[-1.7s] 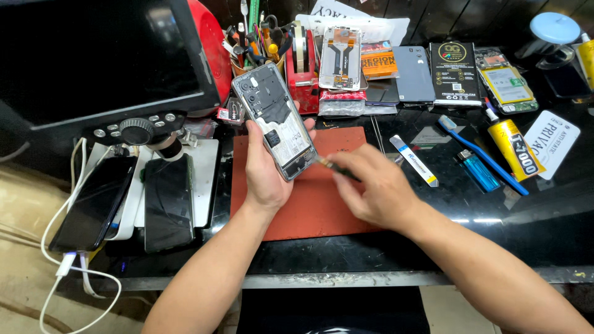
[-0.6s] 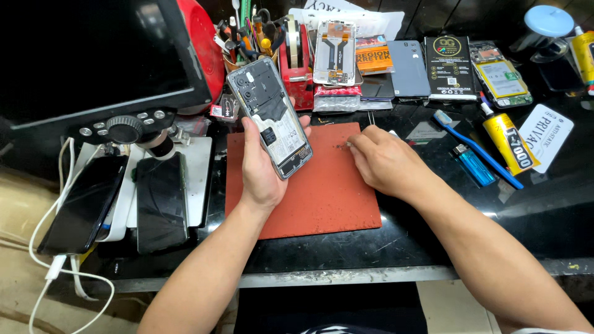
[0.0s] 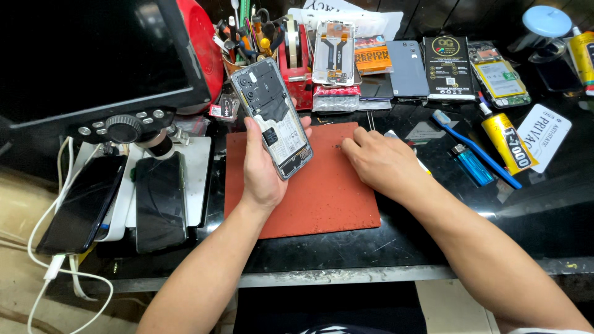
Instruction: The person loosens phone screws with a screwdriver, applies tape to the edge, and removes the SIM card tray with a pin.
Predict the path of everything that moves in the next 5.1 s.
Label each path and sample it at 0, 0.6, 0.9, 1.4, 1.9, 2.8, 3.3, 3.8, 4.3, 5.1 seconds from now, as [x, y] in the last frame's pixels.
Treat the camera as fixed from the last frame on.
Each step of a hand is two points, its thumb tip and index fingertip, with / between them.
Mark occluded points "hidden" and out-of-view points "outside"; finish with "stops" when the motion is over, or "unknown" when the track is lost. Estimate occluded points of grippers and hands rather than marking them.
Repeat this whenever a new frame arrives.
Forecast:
smartphone with back cover removed: [271, 118] [272, 119] [272, 118] [281, 119] [283, 121] [285, 122] [283, 121] [284, 122] [287, 123] [297, 122]
left hand: [250, 120]/[274, 95] [249, 119]/[273, 96] [252, 120]/[277, 97] [260, 122]/[283, 100] [265, 126]/[285, 100] [275, 130]/[277, 101] [274, 129]/[278, 101] [273, 129]/[277, 102] [269, 128]/[289, 105] [286, 133]/[291, 103]
right hand: [353, 151]/[357, 152] [346, 146]/[355, 145] [366, 156]/[337, 132] [324, 183]/[315, 184] [318, 189]/[310, 185] [318, 190]/[311, 172] [319, 192]/[310, 174] [315, 196]/[311, 172] [320, 188]/[311, 178] [319, 190]/[318, 166]

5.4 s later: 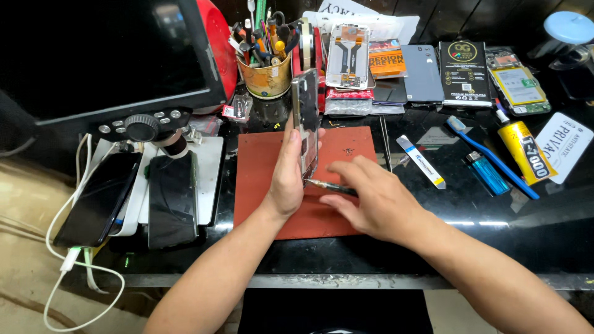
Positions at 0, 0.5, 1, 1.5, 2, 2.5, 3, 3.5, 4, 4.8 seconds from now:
smartphone with back cover removed: [306, 125] [303, 127] [304, 127] [303, 128] [291, 126] [286, 126] [286, 126] [286, 126] [281, 126] [271, 125]
precision screwdriver: [332, 187] [329, 188] [327, 187] [329, 188] [340, 164] hidden hidden hidden hidden hidden
left hand: [296, 136]/[300, 106] [289, 135]/[297, 107] [287, 134]/[297, 107] [285, 133]/[295, 109] [269, 126]/[295, 107] [262, 124]/[290, 105] [263, 124]/[289, 105] [263, 124]/[290, 106] [256, 121]/[284, 104] [244, 116]/[269, 102]
right hand: [329, 193]/[326, 171] [327, 197]/[323, 173] [330, 193]/[324, 179] [328, 195]/[322, 178] [350, 173]/[335, 158] [364, 155]/[362, 144] [362, 155]/[358, 149] [357, 156]/[354, 150] [395, 125]/[397, 125] [379, 116]/[384, 112]

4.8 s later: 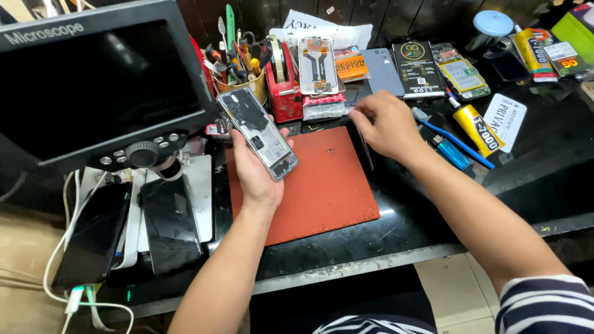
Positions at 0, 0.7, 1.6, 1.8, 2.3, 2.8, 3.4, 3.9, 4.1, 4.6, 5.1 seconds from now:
smartphone with back cover removed: [258, 134] [259, 134] [258, 134] [259, 134] [259, 133] [259, 133] [258, 132] [259, 132] [269, 132] [312, 144] [323, 150]
small piece of clear tape: hidden hidden hidden hidden hidden hidden hidden [277, 81] [292, 93] [338, 137] [334, 147]
left hand: [233, 129]/[252, 113] [236, 129]/[257, 115] [231, 132]/[260, 114] [232, 132]/[262, 115] [233, 132]/[262, 115] [232, 127]/[255, 113] [232, 126]/[256, 111] [238, 128]/[258, 113] [254, 130]/[267, 111] [311, 145]/[300, 112] [332, 162]/[303, 111]
right hand: [353, 113]/[357, 110] [335, 90]/[331, 74] [279, 78]/[290, 92] [275, 77]/[301, 82] [282, 85]/[297, 83] [282, 93]/[292, 100] [286, 102]/[302, 86] [285, 84]/[288, 85] [300, 97]/[298, 98] [347, 123]/[343, 120] [342, 136]/[337, 136]

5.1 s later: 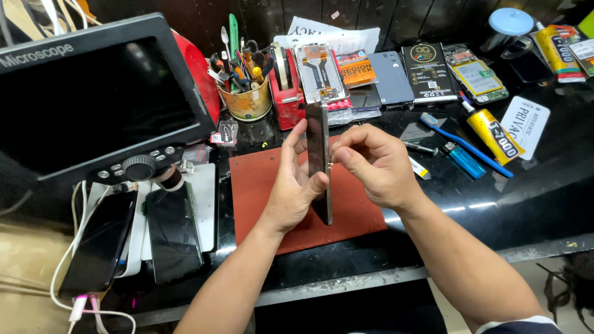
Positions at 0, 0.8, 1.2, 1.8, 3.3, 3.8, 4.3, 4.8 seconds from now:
smartphone with back cover removed: [320, 162] [318, 163] [315, 162] [318, 160] [325, 141] [312, 141] [315, 187] [366, 136]
left hand: [327, 175]/[301, 121] [330, 174]/[300, 123] [332, 175]/[294, 122] [339, 177]/[295, 122] [308, 162]/[286, 119] [299, 152]/[287, 125] [313, 168]/[315, 145] [300, 167]/[304, 169]
right hand: [339, 149]/[334, 148] [333, 158]/[331, 156] [331, 155]/[331, 154] [337, 150]/[337, 149] [340, 135]/[328, 116] [329, 145]/[332, 120] [356, 191]/[304, 150] [370, 155]/[350, 108]

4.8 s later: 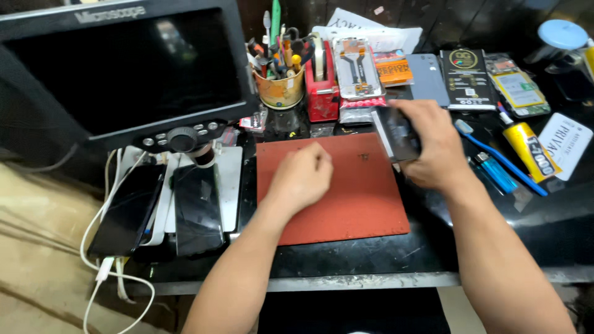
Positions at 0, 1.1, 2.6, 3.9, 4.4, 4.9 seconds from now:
smartphone with back cover removed: [401, 135] [396, 177] [404, 151] [398, 161] stops
SIM ejector pin: hidden hidden [376, 149] [366, 146] [362, 147] [357, 146]
left hand: [329, 158]/[332, 161] [249, 116]/[252, 119] [362, 152]/[368, 146] [354, 149]/[361, 144] [351, 153]/[358, 149] [346, 150]/[352, 145]
right hand: [402, 154]/[389, 103] [404, 169]/[388, 141] [404, 160]/[396, 122] [394, 163]/[388, 129] [413, 163]/[397, 121] [413, 165]/[398, 119]

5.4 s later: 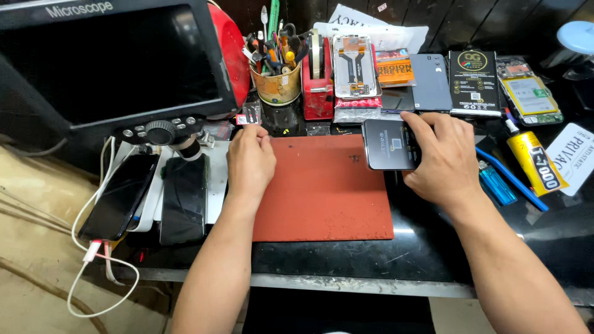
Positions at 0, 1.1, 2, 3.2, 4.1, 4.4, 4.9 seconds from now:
smartphone with back cover removed: [397, 145] [382, 153] [370, 162] [389, 150] [378, 177] stops
SIM card tray: hidden hidden [333, 148] [348, 152] [342, 154] stops
left hand: [262, 138]/[261, 138] [340, 150]/[335, 129] [326, 158]/[326, 142] [340, 155]/[347, 149] [337, 186]/[346, 187] [339, 193]/[347, 192] [344, 201]/[351, 193]
right hand: [410, 158]/[406, 112] [407, 164]/[390, 118] [405, 158]/[376, 123] [414, 161]/[398, 115] [381, 162]/[375, 136] [386, 162]/[373, 140] [397, 155]/[370, 139]

